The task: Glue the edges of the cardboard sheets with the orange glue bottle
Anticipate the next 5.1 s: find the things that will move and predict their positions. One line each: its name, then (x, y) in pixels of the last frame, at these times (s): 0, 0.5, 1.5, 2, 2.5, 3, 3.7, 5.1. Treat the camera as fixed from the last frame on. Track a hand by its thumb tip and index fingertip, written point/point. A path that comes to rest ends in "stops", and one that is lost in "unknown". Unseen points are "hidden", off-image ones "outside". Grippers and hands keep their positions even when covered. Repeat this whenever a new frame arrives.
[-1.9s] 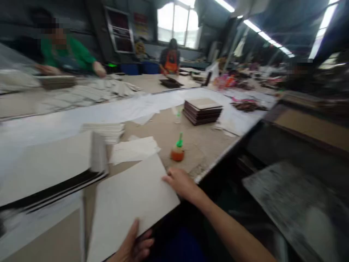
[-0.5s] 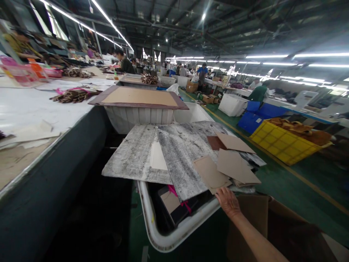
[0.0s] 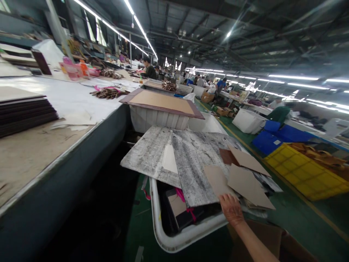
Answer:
brown cardboard sheet: (219, 182) (159, 180) hidden hidden hidden hidden hidden hidden
right hand: (225, 199)/(221, 201) (169, 169)/(172, 174) unknown

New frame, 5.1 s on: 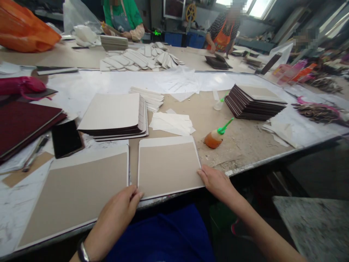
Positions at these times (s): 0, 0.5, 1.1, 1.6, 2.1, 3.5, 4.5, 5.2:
brown cardboard sheet: (169, 169) (169, 168) (169, 168) (171, 168) (169, 169) (168, 168) (165, 169) (177, 165)
left hand: (139, 192)/(137, 202) (139, 192)/(137, 202) (139, 192)/(137, 202) (139, 193)/(137, 201) (139, 192)/(137, 202) (154, 193)/(161, 182) (153, 193)/(161, 180) (160, 188)/(161, 178)
right hand: (200, 172)/(202, 177) (200, 172)/(203, 178) (200, 172)/(203, 177) (200, 172)/(202, 177) (200, 171)/(201, 176) (200, 172)/(204, 178) (181, 158)/(180, 148) (208, 141)/(219, 135)

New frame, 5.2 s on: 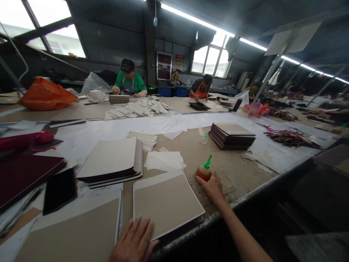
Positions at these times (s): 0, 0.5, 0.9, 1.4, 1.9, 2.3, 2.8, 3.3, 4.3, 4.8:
orange glue bottle with green nozzle: (204, 173) (232, 182) (219, 225) (227, 193) (223, 178) (240, 181) (251, 189) (262, 195) (269, 182) (268, 179)
brown cardboard sheet: (168, 205) (176, 182) (175, 189) (173, 187) (172, 189) (180, 186) (182, 187) (195, 181) (217, 170) (217, 171)
white backing board: (159, 180) (160, 173) (160, 173) (158, 173) (157, 173) (165, 168) (166, 167) (180, 163) (205, 155) (204, 156)
left hand: (153, 238)/(154, 224) (183, 203)/(179, 207) (223, 229)/(221, 217) (178, 226)/(179, 211) (166, 221)/(171, 210) (172, 217)/(180, 203) (161, 183)/(153, 170) unknown
right hand: (198, 176)/(208, 168) (224, 184)/(235, 177) (218, 234)/(221, 208) (227, 188)/(231, 184) (217, 178)/(225, 171) (234, 179)/(243, 175) (245, 185)/(253, 181) (258, 191)/(263, 188) (262, 180)/(271, 177) (261, 177)/(269, 173)

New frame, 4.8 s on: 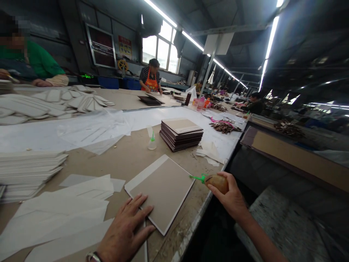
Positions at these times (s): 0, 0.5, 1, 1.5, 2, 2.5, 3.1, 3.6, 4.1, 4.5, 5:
orange glue bottle with green nozzle: (217, 184) (216, 186) (215, 188) (214, 187) (213, 192) (205, 218) (219, 192) (210, 212) outside outside outside
white-edged cardboard sheet: (87, 251) (87, 251) (87, 251) (87, 251) (87, 251) (87, 251) (87, 251) outside outside outside outside
left hand: (151, 225)/(152, 207) (151, 225)/(153, 207) (152, 224)/(153, 207) (151, 224)/(152, 206) (150, 223)/(152, 207) (150, 223)/(153, 208) (143, 219)/(144, 199) (112, 250)/(108, 221) outside outside outside
right hand: (211, 184)/(217, 175) (210, 187)/(215, 177) (210, 189)/(215, 179) (209, 188)/(214, 178) (208, 193)/(212, 182) (198, 222)/(203, 205) (211, 192)/(220, 182) (203, 213)/(211, 197) outside/(196, 242) outside/(159, 244) outside

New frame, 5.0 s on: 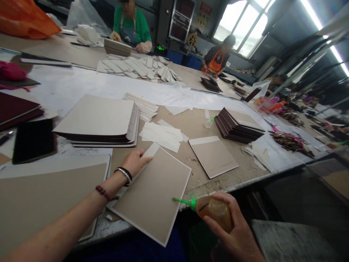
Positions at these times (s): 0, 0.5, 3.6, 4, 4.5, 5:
orange glue bottle with green nozzle: (215, 212) (214, 226) hidden (175, 210) (146, 182) (131, 164)
white-edged cardboard sheet: (154, 193) (154, 192) (167, 164) stops
white-edged cardboard sheet: hidden hidden (51, 220) (28, 218) (35, 229) (36, 229)
left hand: (153, 157)/(148, 159) (152, 159)/(148, 159) (18, 192)/(7, 187) outside outside outside/(9, 261)
right hand: (208, 215)/(213, 198) (206, 229)/(211, 209) unknown

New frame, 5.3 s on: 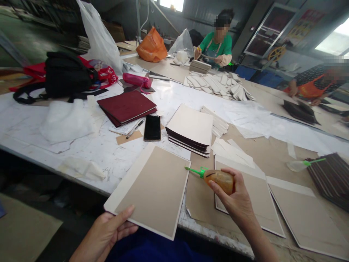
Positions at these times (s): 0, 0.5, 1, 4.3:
orange glue bottle with green nozzle: (220, 181) (220, 193) (219, 230) outside
white-edged cardboard sheet: (154, 190) (154, 189) (155, 187) (179, 185)
left hand: (137, 207)/(138, 201) (137, 207)/(139, 202) (137, 209)/(139, 205) (240, 141)/(238, 139)
right hand: (213, 180)/(221, 171) (212, 194)/(219, 181) (211, 236)/(215, 214) unknown

